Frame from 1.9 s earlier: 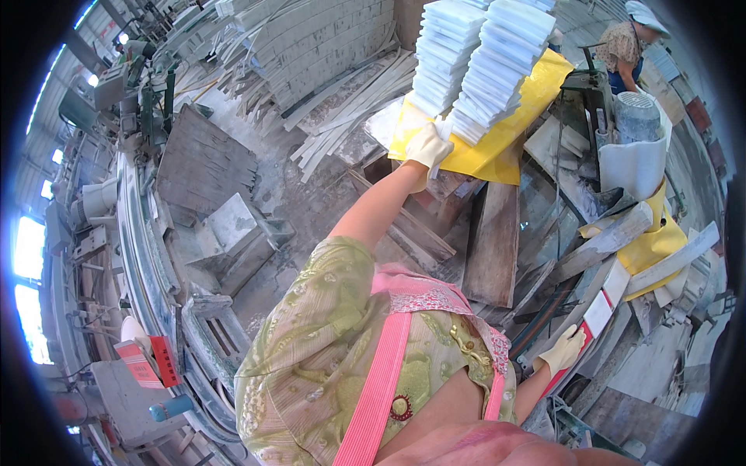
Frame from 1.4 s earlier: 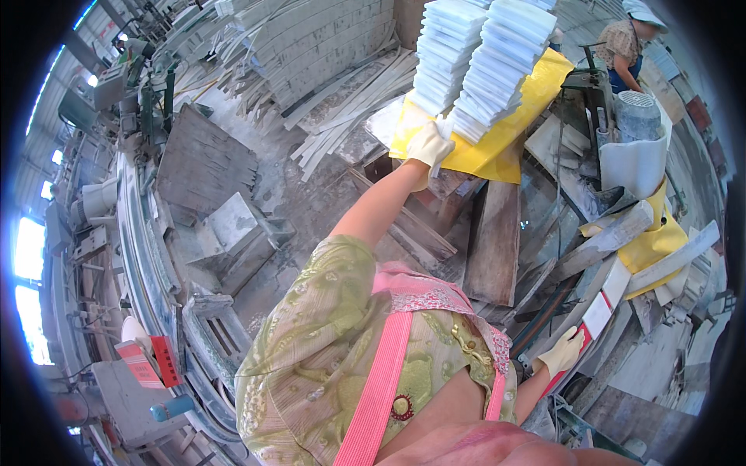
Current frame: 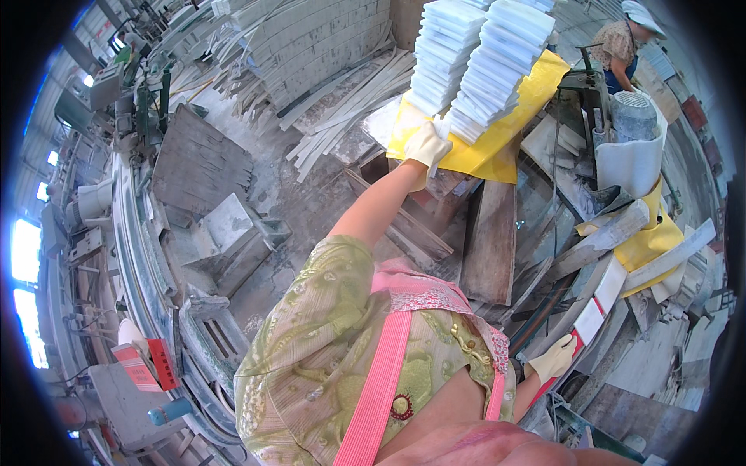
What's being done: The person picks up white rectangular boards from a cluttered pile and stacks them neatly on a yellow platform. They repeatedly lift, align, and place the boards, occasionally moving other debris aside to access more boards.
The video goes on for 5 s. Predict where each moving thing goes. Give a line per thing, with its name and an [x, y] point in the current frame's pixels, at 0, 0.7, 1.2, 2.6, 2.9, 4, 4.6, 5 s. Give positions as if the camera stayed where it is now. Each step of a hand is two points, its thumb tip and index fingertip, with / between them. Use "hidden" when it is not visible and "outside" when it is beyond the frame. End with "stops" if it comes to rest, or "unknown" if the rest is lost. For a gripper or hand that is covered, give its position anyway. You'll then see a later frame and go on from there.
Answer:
small stack of white marble tiles: [439, 129] [405, 128] [414, 134] [432, 142] [436, 141] [422, 142] stops
white marble tile: [572, 345] [565, 353] [580, 323] [605, 300] [610, 301] [613, 285] [604, 289] [606, 283]
left hand: [446, 144]/[431, 133] [438, 132]/[426, 129] [435, 133]/[424, 120] [444, 145]/[432, 135] [451, 146]/[436, 140] [447, 144]/[430, 134] [427, 139]/[409, 121] [434, 139]/[418, 121]
right hand: [570, 336]/[575, 337] [564, 340]/[569, 339] [565, 336]/[588, 324] [592, 310]/[608, 296] [618, 292]/[617, 293] [561, 237]/[564, 234] [608, 256]/[618, 274] [601, 267]/[612, 282]

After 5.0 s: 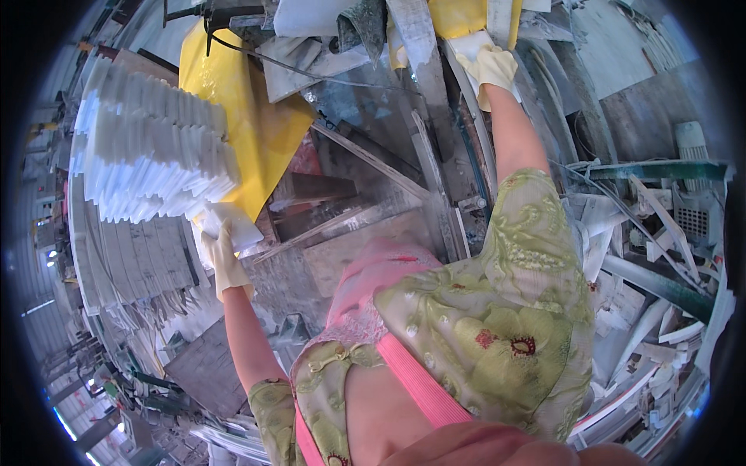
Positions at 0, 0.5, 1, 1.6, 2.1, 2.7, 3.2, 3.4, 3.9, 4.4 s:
small stack of white marble tiles: [227, 231] [227, 233] [226, 233] [226, 229] [217, 235] [228, 218] [243, 203] [237, 220] [231, 228] [229, 224]
white marble tile: [480, 64] [507, 127] [507, 120] [487, 79] [492, 59] [237, 215] hidden hidden hidden hidden
white marble tile: hidden [489, 77] [489, 77] [484, 70] [490, 50] [267, 188] hidden hidden hidden hidden
left hand: [227, 218]/[212, 218] [226, 213]/[219, 213] [226, 215]/[221, 212] [229, 214]/[217, 217] [230, 214]/[216, 213] [231, 207]/[226, 207] [257, 204]/[221, 212] [249, 225]/[209, 210] [207, 259]/[206, 241] [225, 241]/[215, 238]
right hand: [459, 56]/[487, 50] [490, 111]/[504, 89] [503, 127]/[513, 99] [489, 93]/[484, 56] [489, 63]/[487, 47] [260, 181]/[262, 176] [257, 238]/[258, 195] [251, 257]/[252, 214] [218, 178]/[220, 192] [230, 217]/[217, 196]

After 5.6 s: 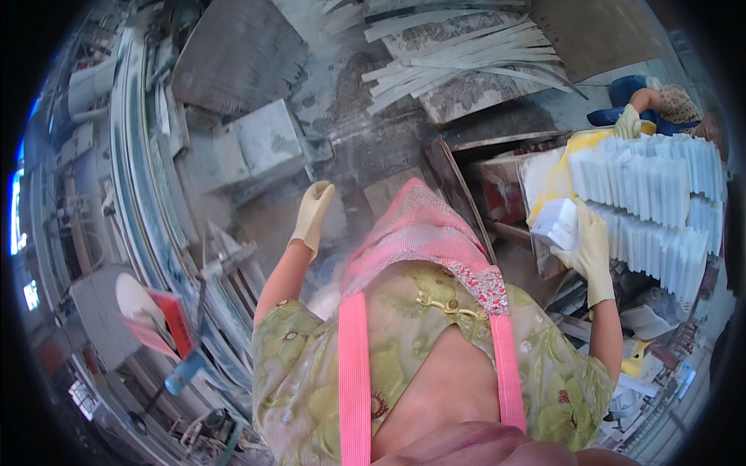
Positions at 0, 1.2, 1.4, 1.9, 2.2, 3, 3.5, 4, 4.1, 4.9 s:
small stack of white marble tiles: [556, 224] outside outside outside outside outside hidden outside hidden hidden
left hand: [335, 184]/[332, 182] outside outside outside outside outside outside outside outside outside

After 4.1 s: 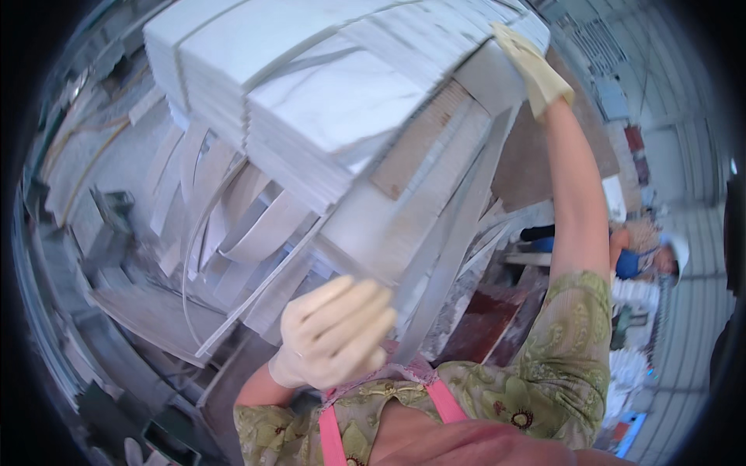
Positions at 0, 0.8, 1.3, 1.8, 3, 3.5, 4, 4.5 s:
small stack of white marble tiles: [494, 70] [501, 78] [494, 77] [509, 70] stops
thin pale flexible strip: [268, 283] [268, 283] [268, 283] [268, 283] [268, 283] [268, 283] [264, 268] [294, 228]
left hand: [369, 333]/[384, 305] [404, 301]/[384, 238] [407, 292]/[382, 227] [394, 286]/[370, 216] [358, 272]/[373, 250] [232, 294]/[211, 277] [286, 249]/[283, 233] [325, 203]/[314, 183]
right hand: [500, 35]/[489, 25] [506, 40]/[506, 32] [495, 40]/[495, 32] [590, 122]/[588, 108] [485, 269]/[486, 246] [499, 353]/[485, 345] [500, 362]/[487, 353] [484, 358]/[471, 349]

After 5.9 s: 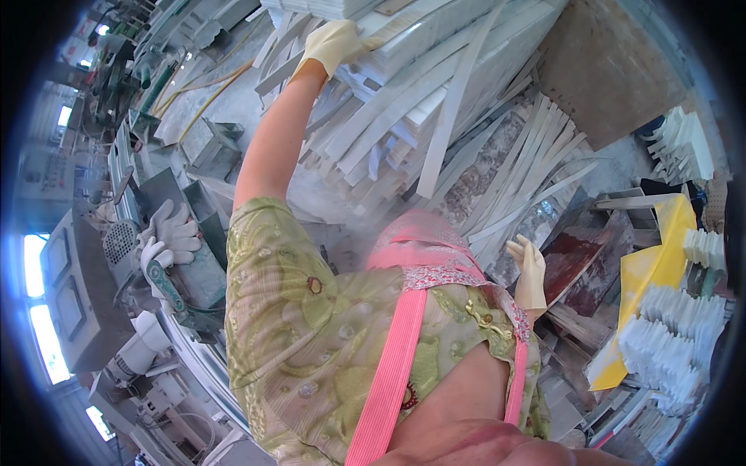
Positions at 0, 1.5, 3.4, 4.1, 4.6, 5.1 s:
long dark flexible strip: hidden hidden [416, 181] [469, 197] [484, 190] [489, 183]
thin pale flexible strip: [326, 49] [338, 63] stops
left hand: [380, 45]/[350, 42] [318, 99]/[330, 100] [395, 222]/[385, 217] [430, 199]/[424, 197] [416, 206]/[413, 190] [416, 200]/[416, 193]
right hand: [530, 242]/[519, 237] [524, 278]/[514, 271] [470, 281]/[462, 287] [471, 209]/[463, 212] [477, 243]/[472, 249] [477, 238]/[471, 240]

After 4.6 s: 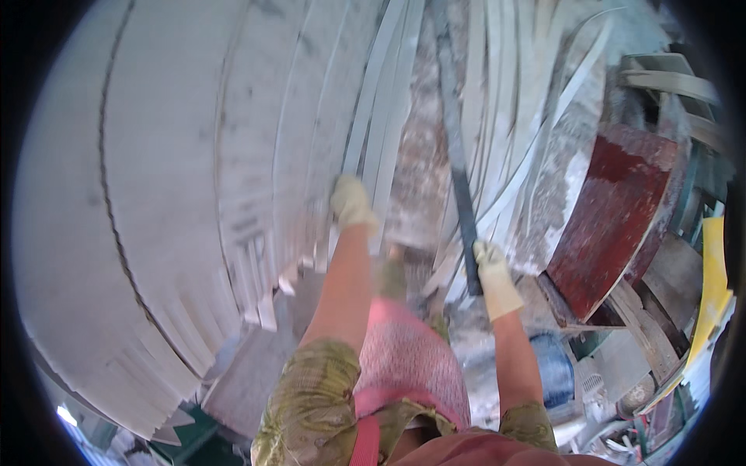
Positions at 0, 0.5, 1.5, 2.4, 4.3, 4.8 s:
long dark flexible strip: [453, 140] [456, 131] [463, 239] [557, 463] hidden hidden
left hand: [365, 209]/[350, 187] [362, 201]/[356, 188] [470, 357]/[484, 347] outside/[547, 460] unknown
right hand: [474, 241]/[470, 250] [470, 243]/[461, 252] [500, 304]/[498, 301] [635, 449]/[619, 426] unknown

